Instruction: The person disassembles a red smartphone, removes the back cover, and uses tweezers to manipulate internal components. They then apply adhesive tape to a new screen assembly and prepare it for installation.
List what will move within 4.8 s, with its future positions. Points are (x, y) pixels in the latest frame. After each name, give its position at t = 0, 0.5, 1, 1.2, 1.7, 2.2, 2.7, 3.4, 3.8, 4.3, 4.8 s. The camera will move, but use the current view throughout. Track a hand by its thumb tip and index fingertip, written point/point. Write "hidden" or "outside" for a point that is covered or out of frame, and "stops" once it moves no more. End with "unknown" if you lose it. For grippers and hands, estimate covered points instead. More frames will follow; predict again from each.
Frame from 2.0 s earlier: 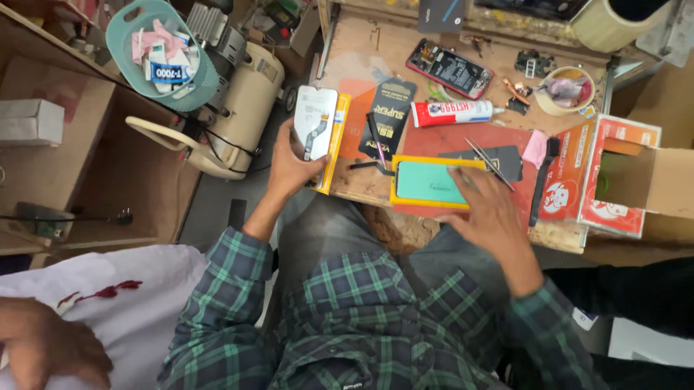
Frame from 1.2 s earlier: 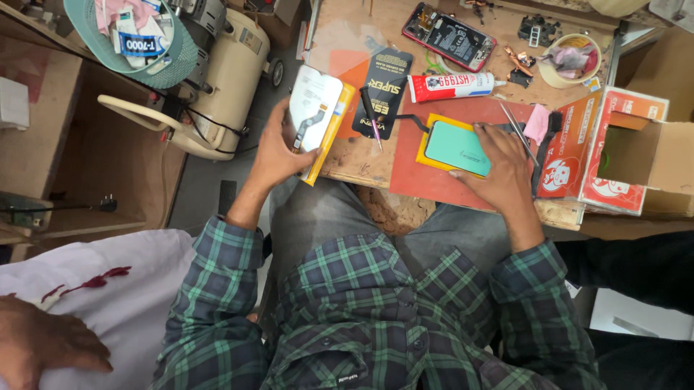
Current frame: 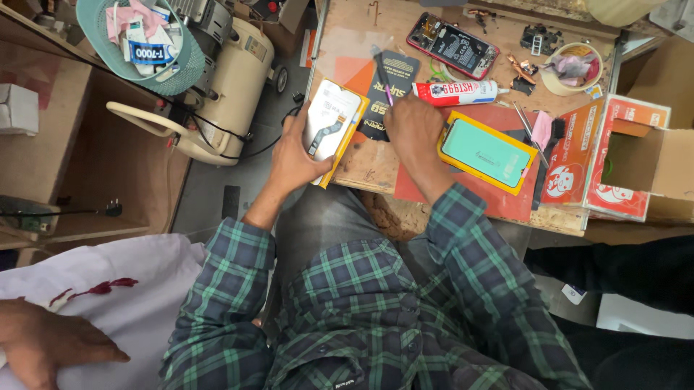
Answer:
white-backed screen assembly on yellow packaging: (333, 122) (334, 123) (335, 125) (328, 118) (346, 128) (377, 140) (356, 142) (342, 109) (356, 37) (373, 47) (373, 47)
roll of amber tape: hidden hidden hidden hidden hidden (530, 194) (515, 168) (497, 175) (427, 203) (409, 222) (410, 250)
black ESD screen protector card: (389, 92) (390, 88) (400, 53) (399, 68) stops
thin pink and black tool: (385, 82) (400, 39) (400, 39) (400, 39) (400, 39) (400, 39) (400, 39) (400, 39) (400, 39) hidden hidden
left hand: (332, 158)/(304, 101) (332, 160)/(307, 101) (331, 161)/(308, 102) (328, 156)/(306, 102) (333, 168)/(316, 103) (342, 173)/(357, 115) (327, 184)/(325, 118) (330, 149)/(304, 105) (366, 69)/(322, 34) (438, 143)/(448, 107) (449, 185)/(474, 129)
right hand: (389, 109)/(399, 112) (362, 147)/(374, 117) (379, 120)/(394, 84) (386, 143)/(384, 136) (404, 155)/(399, 132) (427, 227)/(424, 212) (490, 197)/(515, 181) (472, 201)/(480, 196) (421, 233)/(424, 221) (403, 257)/(406, 242) (399, 277)/(408, 268)

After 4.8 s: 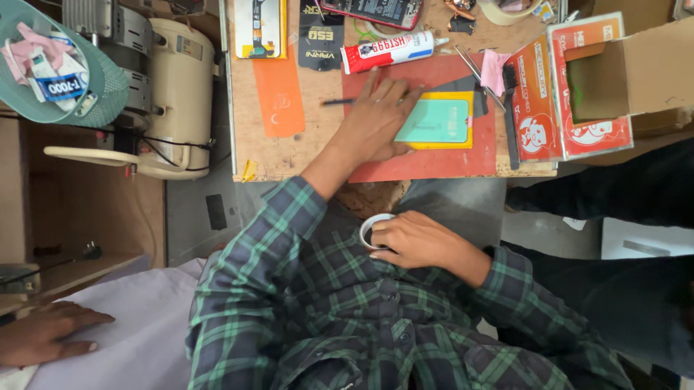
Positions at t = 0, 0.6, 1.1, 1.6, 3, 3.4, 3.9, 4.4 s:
white-backed screen assembly on yellow packaging: (260, 19) (260, 19) (265, 39) (267, 66) (294, 118) (293, 116) (300, 106) (288, 125)
teal screen assembly on yellow packaging: (427, 120) (388, 141) stops
roll of amber tape: (378, 232) (371, 214) (364, 216) (376, 214) (368, 139) (342, 171) (337, 173) (302, 117)
left hand: (408, 152)/(419, 86) (345, 202)/(344, 175) (294, 43)/(248, 25) (284, 109)/(232, 60) (294, 165)/(260, 112) (296, 149)/(277, 111) (320, 127)/(314, 117) (257, 171)/(255, 157)
right hand: (374, 260)/(383, 248) (384, 242)/(372, 220) (373, 244)/(368, 222) (384, 246)/(380, 224) (359, 171)/(358, 155) (347, 202)/(347, 184) (334, 198)/(336, 182) (309, 148)/(298, 135)

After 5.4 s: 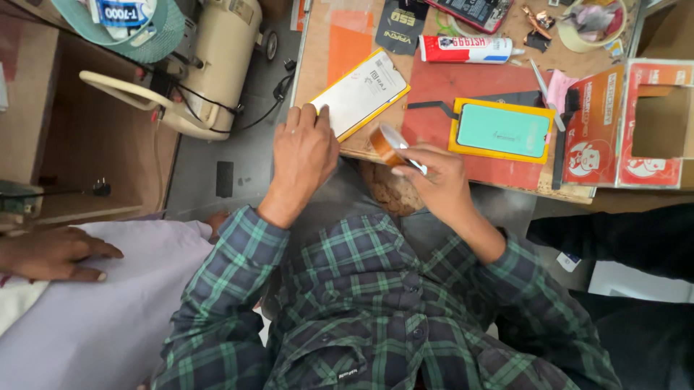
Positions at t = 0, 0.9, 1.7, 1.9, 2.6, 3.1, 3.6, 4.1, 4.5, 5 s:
roll of amber tape: (391, 146) (401, 163) (389, 183) (390, 180) (387, 155) (385, 157) (393, 153) (395, 148) (382, 138) (388, 134)
left hand: (333, 134)/(328, 110) (388, 170)/(384, 163) (370, 161)/(371, 162) (374, 153)/(373, 156) (372, 140)/(364, 124) (363, 131)/(363, 135) (360, 127)/(357, 124) (377, 131)/(373, 125) (360, 114)/(356, 114) (374, 112)/(372, 117)
right hand: (398, 172)/(399, 150) (392, 190)/(401, 158) (390, 178)/(395, 188) (389, 175)/(394, 191) (375, 164)/(373, 149) (374, 175)/(380, 154) (382, 157)/(390, 131) (385, 149)/(395, 130) (376, 151)/(383, 131) (380, 142)/(391, 125)

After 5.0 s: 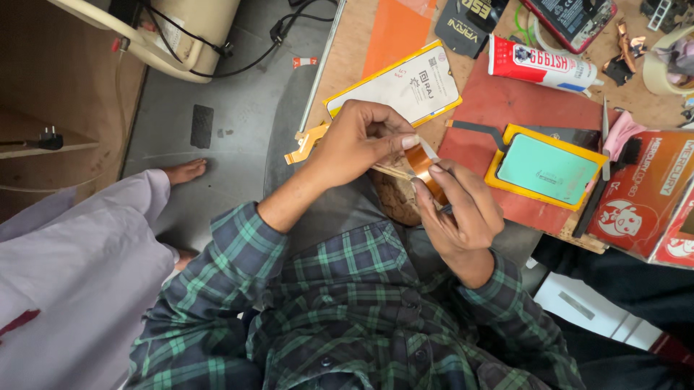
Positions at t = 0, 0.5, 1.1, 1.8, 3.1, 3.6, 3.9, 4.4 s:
left hand: (414, 137)/(409, 139) (398, 107)/(386, 108) (394, 108)/(384, 104) (401, 98)/(396, 67) (401, 149)/(400, 137) (399, 156)/(398, 143) stops
right hand: (415, 177)/(436, 166) (408, 160)/(422, 139) (395, 147)/(409, 136) (396, 145)/(409, 131) (426, 103)/(418, 94) (415, 113)/(401, 111) (409, 129)/(399, 121) (419, 130)/(414, 116)

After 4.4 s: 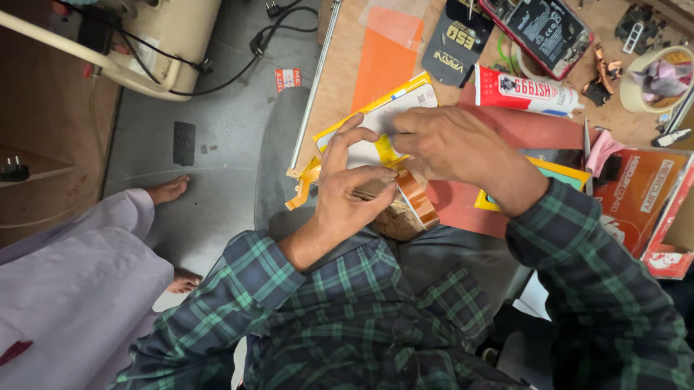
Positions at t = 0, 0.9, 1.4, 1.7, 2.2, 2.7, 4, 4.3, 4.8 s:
white-backed screen assembly on yellow packaging: (380, 124) (390, 132) (388, 135) (389, 135) (388, 137) stops
roll of amber tape: (414, 199) (418, 203) (427, 213) (435, 209) (425, 220) (432, 232) (454, 255) (444, 252) (418, 242)
left hand: (391, 187)/(390, 177) (393, 189)/(384, 173) (387, 197)/(399, 148) (386, 188)/(392, 161) (387, 164)/(388, 158) (395, 184)/(403, 186) (276, 92)/(275, 73) (355, 152)/(353, 147) (395, 205)/(389, 197)
right hand: (413, 161)/(407, 148) (435, 210)/(427, 213) (443, 225)/(434, 226) (445, 227)/(441, 225) (437, 242)/(431, 237) (443, 258)/(438, 251) (472, 288)/(466, 279) (459, 287)/(454, 276) (427, 276)/(434, 260)

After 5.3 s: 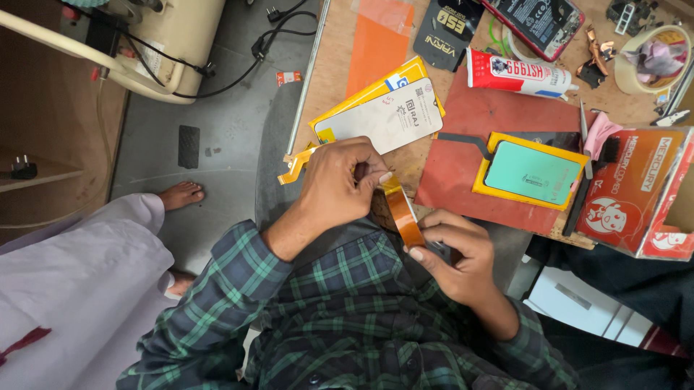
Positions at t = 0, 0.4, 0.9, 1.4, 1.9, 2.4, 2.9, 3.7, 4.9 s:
roll of amber tape: (404, 218) (404, 214) (402, 186) (406, 180) stops
left hand: (381, 173)/(374, 172) (368, 133)/(360, 132) (371, 112)/(362, 109) (380, 130)/(361, 105) (379, 133)/(362, 102) (374, 113)/(362, 102) (368, 108)/(363, 104) (370, 106)/(362, 102) (372, 103)/(361, 103)
right hand: (411, 250)/(414, 242) (406, 208)/(407, 216) (393, 159)/(393, 173) (392, 152)/(401, 171) (398, 136)/(412, 159) (404, 128)/(396, 118) (391, 136)/(389, 132) (393, 144)/(385, 139) (420, 132)/(406, 130)

